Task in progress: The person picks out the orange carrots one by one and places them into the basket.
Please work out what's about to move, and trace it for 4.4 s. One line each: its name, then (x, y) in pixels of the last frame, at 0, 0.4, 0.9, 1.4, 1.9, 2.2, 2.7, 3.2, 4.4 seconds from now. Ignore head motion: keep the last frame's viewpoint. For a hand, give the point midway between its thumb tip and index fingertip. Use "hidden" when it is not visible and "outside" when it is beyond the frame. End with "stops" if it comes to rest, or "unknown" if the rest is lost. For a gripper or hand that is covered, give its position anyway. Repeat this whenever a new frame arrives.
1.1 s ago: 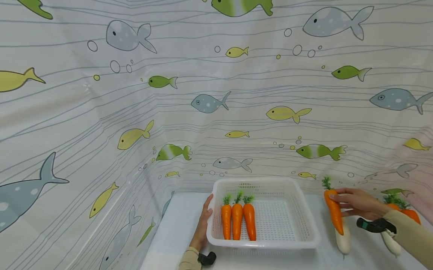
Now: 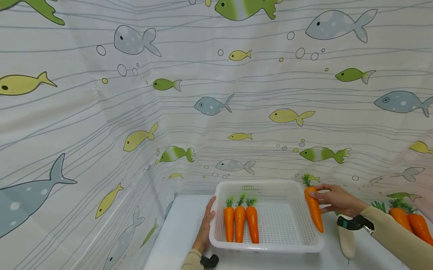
orange carrot: (314, 207) (308, 204) (294, 205) (282, 209) (275, 215) (273, 216) (270, 218) (264, 221) (264, 223)
right hand: (310, 193) (303, 189) (288, 191) (276, 195) (271, 201) (269, 203) (266, 205) (259, 208) (258, 213)

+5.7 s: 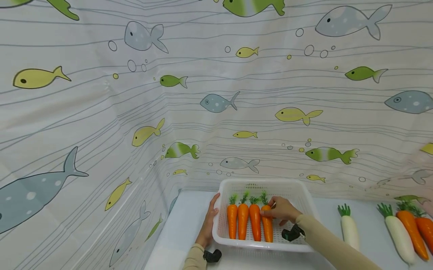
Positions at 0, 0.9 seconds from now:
right hand: (262, 213) (269, 204)

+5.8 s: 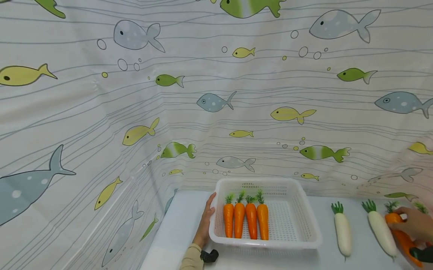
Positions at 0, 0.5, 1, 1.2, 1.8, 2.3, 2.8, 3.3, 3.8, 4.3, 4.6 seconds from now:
orange carrot: hidden hidden (376, 219) (370, 217) (354, 212) (339, 208) (324, 204) (309, 203) (298, 203) (287, 204) (282, 207)

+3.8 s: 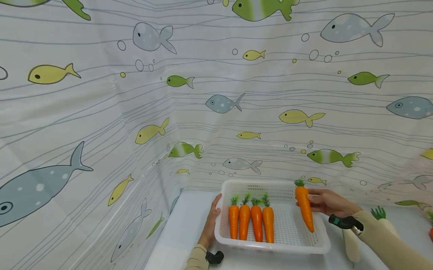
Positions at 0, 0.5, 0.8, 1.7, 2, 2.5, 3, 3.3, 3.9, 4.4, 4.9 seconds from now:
orange carrot: (304, 207) (294, 207) (288, 210) (281, 220) (278, 222) stops
right hand: (300, 196) (289, 197) (285, 199) (277, 210) (274, 212) (275, 212) (275, 214) (274, 216) (274, 217) (274, 215) (277, 211)

